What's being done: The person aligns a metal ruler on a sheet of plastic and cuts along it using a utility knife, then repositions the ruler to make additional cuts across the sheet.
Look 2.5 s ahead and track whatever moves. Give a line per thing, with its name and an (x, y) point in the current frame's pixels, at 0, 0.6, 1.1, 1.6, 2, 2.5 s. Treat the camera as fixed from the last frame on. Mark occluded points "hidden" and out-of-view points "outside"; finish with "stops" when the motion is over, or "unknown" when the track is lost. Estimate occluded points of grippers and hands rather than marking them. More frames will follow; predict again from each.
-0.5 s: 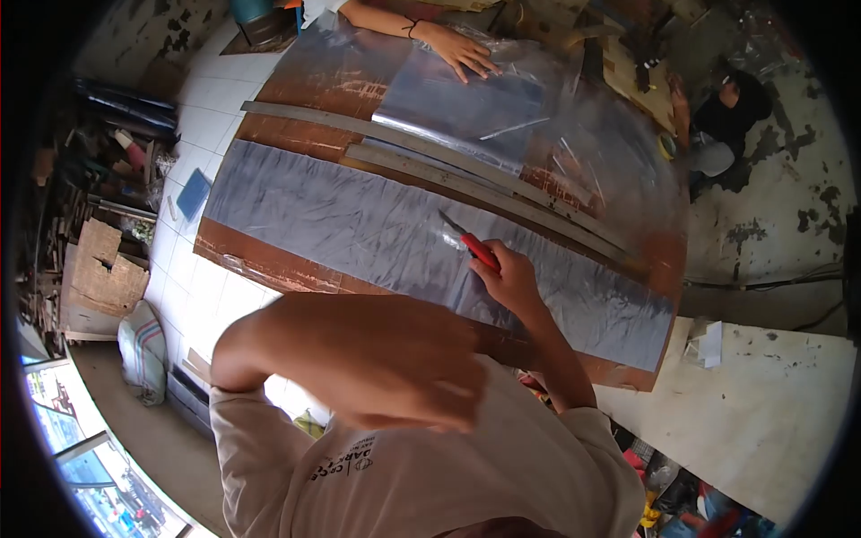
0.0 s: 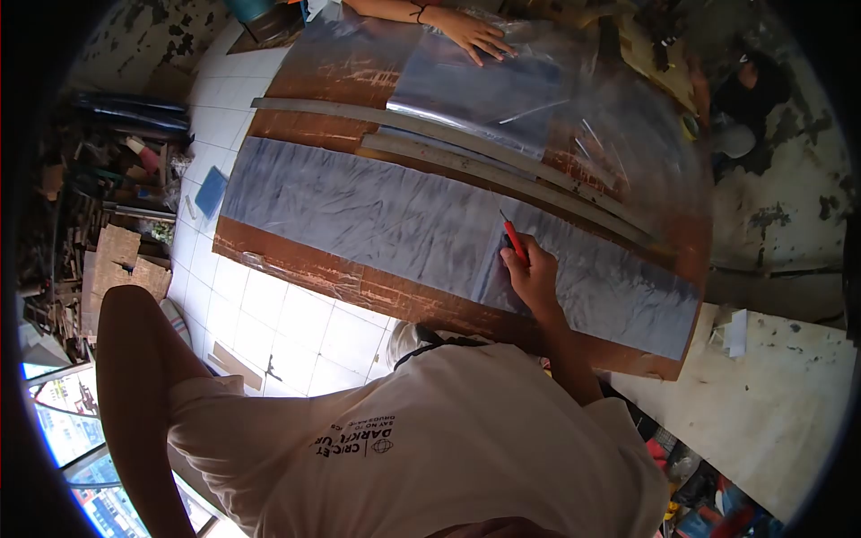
red utility knife: (506, 233) (520, 235) (554, 236) stops

